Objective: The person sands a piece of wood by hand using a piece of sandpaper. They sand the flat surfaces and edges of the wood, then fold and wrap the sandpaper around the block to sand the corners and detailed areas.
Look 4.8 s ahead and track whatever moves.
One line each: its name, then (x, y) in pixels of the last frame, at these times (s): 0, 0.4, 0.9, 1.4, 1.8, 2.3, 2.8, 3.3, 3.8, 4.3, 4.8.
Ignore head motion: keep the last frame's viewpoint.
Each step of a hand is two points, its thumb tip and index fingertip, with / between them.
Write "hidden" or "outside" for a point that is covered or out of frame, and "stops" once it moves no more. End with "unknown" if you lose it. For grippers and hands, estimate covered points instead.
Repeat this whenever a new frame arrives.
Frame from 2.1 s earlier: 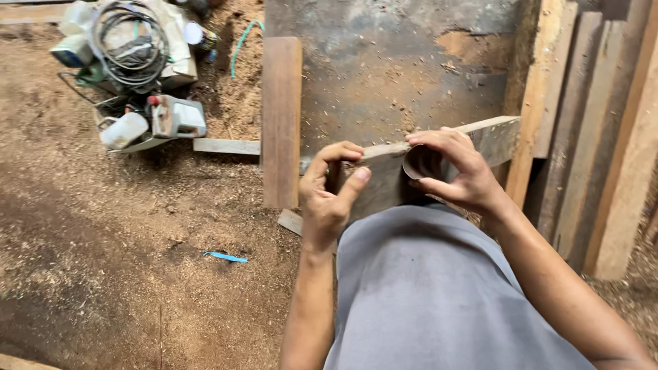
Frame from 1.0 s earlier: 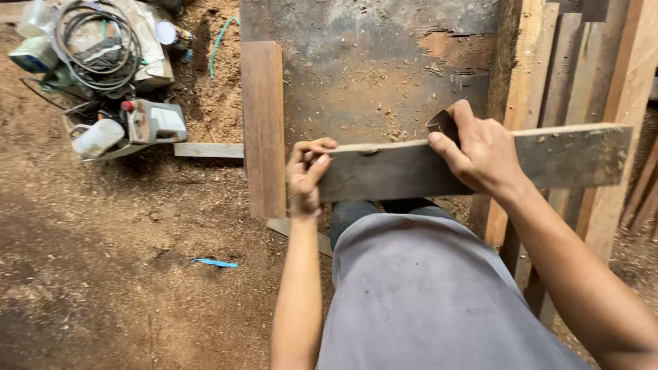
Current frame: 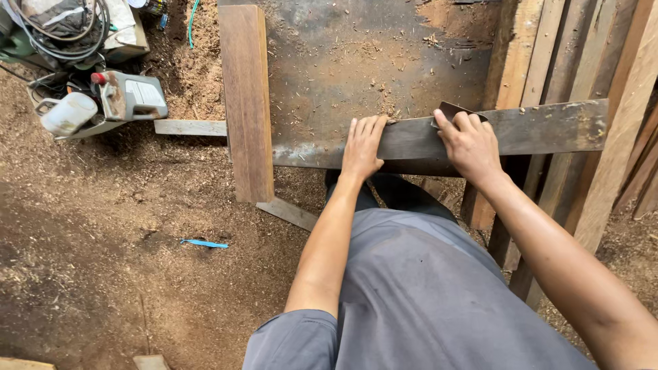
dark weathered wooden plank: (491, 132) (443, 124) (425, 127) (423, 128) (430, 128) (434, 138) (431, 137) (425, 137) (426, 134) (435, 133) (429, 133)
piece of brown sandpaper: (454, 114) (426, 119) (416, 123) (449, 114) (422, 113) (397, 119) (385, 127) (421, 122) (454, 119) (442, 123) (435, 137)
left hand: (378, 161)/(384, 118) (348, 149)/(355, 108) (362, 159)/(363, 106) (369, 153)/(358, 111) (343, 129)/(347, 110) (335, 132)/(343, 110) (373, 124)/(371, 113) (369, 124)/(366, 123) (386, 140)/(373, 112) (376, 158)/(397, 112) (411, 163)/(425, 105)
right hand: (440, 135)/(436, 113) (421, 134)/(420, 131) (407, 131)/(407, 129) (442, 118)/(442, 118) (418, 120)/(416, 120) (377, 116)/(381, 116) (378, 136)/(377, 135) (411, 131)/(412, 129) (444, 131)/(443, 132) (432, 131)/(433, 132) (434, 147)/(435, 144)

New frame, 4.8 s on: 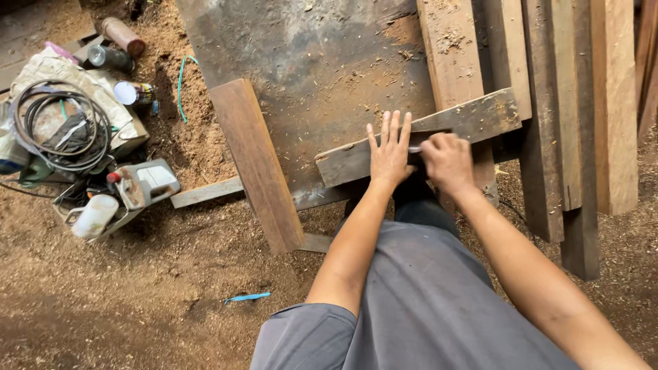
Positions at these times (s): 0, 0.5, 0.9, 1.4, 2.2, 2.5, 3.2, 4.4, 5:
dark weathered wooden plank: (419, 137) (420, 137) (447, 143) (402, 213) (400, 230) (374, 222) (399, 217) (363, 237) (361, 220)
piece of brown sandpaper: (427, 140) (489, 106) (509, 124) (433, 233) (382, 310) (380, 280) (421, 181) (369, 211) (361, 179)
left hand: (412, 168)/(407, 113) (419, 163)/(414, 116) (424, 176)/(404, 128) (411, 246)/(379, 147) (392, 194)/(419, 208) (341, 233)/(385, 195) (406, 253)/(430, 229) (344, 217)/(345, 193) (332, 205)/(332, 186)
right hand: (428, 149)/(429, 147) (482, 119)/(485, 124) (499, 141)/(508, 160) (432, 265)/(440, 256) (414, 316)/(402, 318) (419, 290)/(400, 291) (420, 204)/(431, 195) (381, 228)/(375, 211) (364, 196)/(357, 195)

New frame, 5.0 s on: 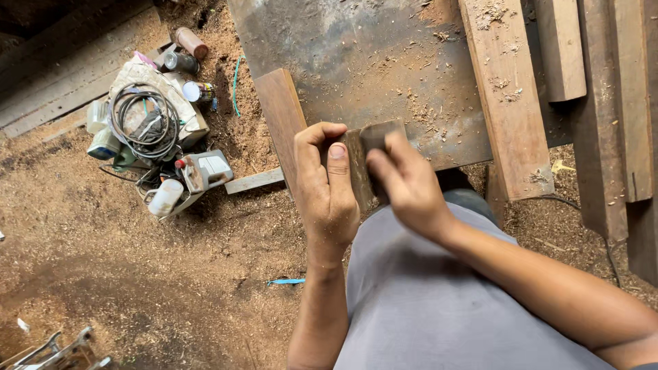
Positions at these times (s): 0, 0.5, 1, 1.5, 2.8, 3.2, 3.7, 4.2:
dark weathered wooden plank: (365, 164) (362, 173) (353, 177) (354, 175) (354, 175) (358, 177) (361, 176) (362, 169)
piece of brown sandpaper: (377, 142) (376, 142) (363, 141) (365, 130) (367, 142) (377, 140) (384, 142) (378, 184)
left hand: (338, 147)/(341, 133) (333, 155)/(337, 140) (326, 158)/(330, 143) (325, 159)/(328, 143) (321, 162)/(324, 146) (327, 158)/(330, 143) (335, 157)/(337, 141) (336, 161)/(339, 146)
right hand: (379, 157)/(374, 158) (377, 154)/(373, 159) (361, 141)/(368, 150) (365, 135)/(364, 144) (369, 141)/(370, 147) (376, 140)/(376, 145) (381, 143)/(377, 151) (396, 215)/(389, 206)

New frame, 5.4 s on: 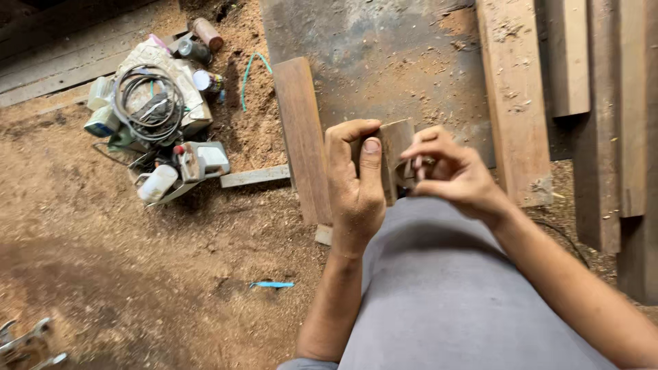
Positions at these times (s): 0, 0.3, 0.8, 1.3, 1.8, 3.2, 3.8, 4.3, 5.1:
dark weathered wooden plank: (394, 154) (386, 155) (382, 155) (383, 153) (394, 156) (391, 167) (382, 157) (378, 157) (386, 162)
piece of brown sandpaper: (408, 172) (407, 166) (401, 177) (395, 186) (411, 166) (405, 150) (397, 190) (391, 188) (405, 153)
left hand: (371, 138)/(374, 128) (365, 136)/(367, 124) (355, 136)/(357, 124) (357, 135)/(361, 121) (376, 131)/(384, 117) (371, 135)/(380, 126) (360, 133)/(368, 124) (355, 138)/(364, 131) (365, 135)/(373, 125)
right hand: (410, 198)/(400, 160) (407, 188)/(396, 151) (404, 193)/(396, 163) (411, 199)/(404, 165) (415, 178)/(409, 146) (411, 159)/(411, 136) (406, 194)/(406, 179) (399, 191)/(394, 172) (407, 155)/(410, 131)

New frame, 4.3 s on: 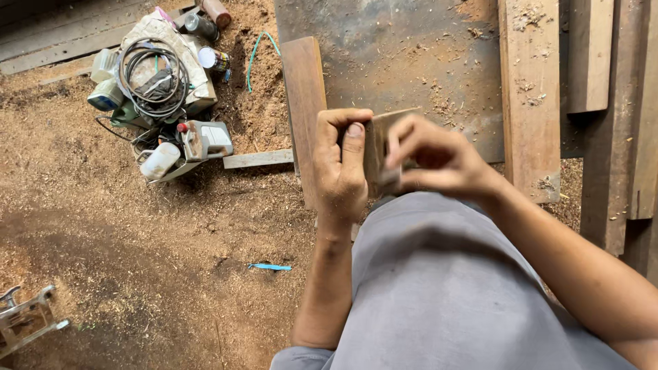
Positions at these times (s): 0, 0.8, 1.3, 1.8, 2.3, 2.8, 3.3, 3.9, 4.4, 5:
dark weathered wooden plank: (378, 147) (386, 152) (391, 145) (388, 138) (390, 148) (390, 146) (392, 150) (407, 153) (408, 153) (435, 128)
piece of brown sandpaper: (390, 179) (406, 144) (410, 131) (391, 140) (407, 144) (400, 135) (402, 141) (419, 148) (432, 134) (443, 158)
left hand: (355, 126)/(365, 119) (366, 123)/(375, 113) (367, 120)/(373, 105) (356, 131)/(362, 118) (361, 131)/(366, 119) (363, 132)/(370, 119) (366, 134)/(372, 122) (379, 136)/(385, 124) (389, 126)/(400, 99) (401, 76)/(457, 104)
right hand: (397, 183)/(393, 163) (407, 146)/(412, 121) (412, 114)/(408, 130) (397, 145)/(397, 164) (406, 118)/(409, 140) (406, 134)/(407, 154) (407, 133)/(404, 150) (416, 119)/(412, 136) (433, 149)/(430, 143) (430, 207)/(413, 186)

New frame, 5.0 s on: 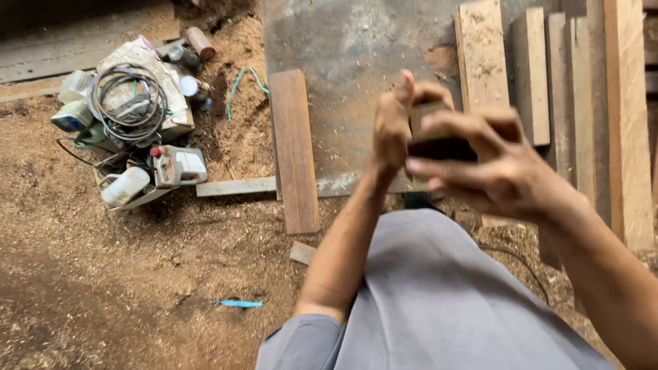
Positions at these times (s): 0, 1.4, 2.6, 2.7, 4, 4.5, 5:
dark weathered wooden plank: (430, 128) (440, 149) (433, 129) (435, 125) (415, 117) (458, 115) (424, 124)
piece of brown sandpaper: (440, 152) (420, 156) (412, 172) (418, 177) (428, 125) (449, 65) (430, 124)
left hand: (400, 79)/(447, 109) (424, 86)/(458, 117) (420, 63)/(449, 98) (422, 65)/(450, 99) (381, 82)/(412, 82) (499, 151)/(407, 63) (426, 116)/(398, 73)
right hand: (428, 199)/(413, 179) (436, 180)/(423, 170) (430, 195)/(419, 188) (434, 176)/(421, 170) (451, 145)/(444, 136) (455, 86)/(456, 81) (434, 117)/(431, 127)

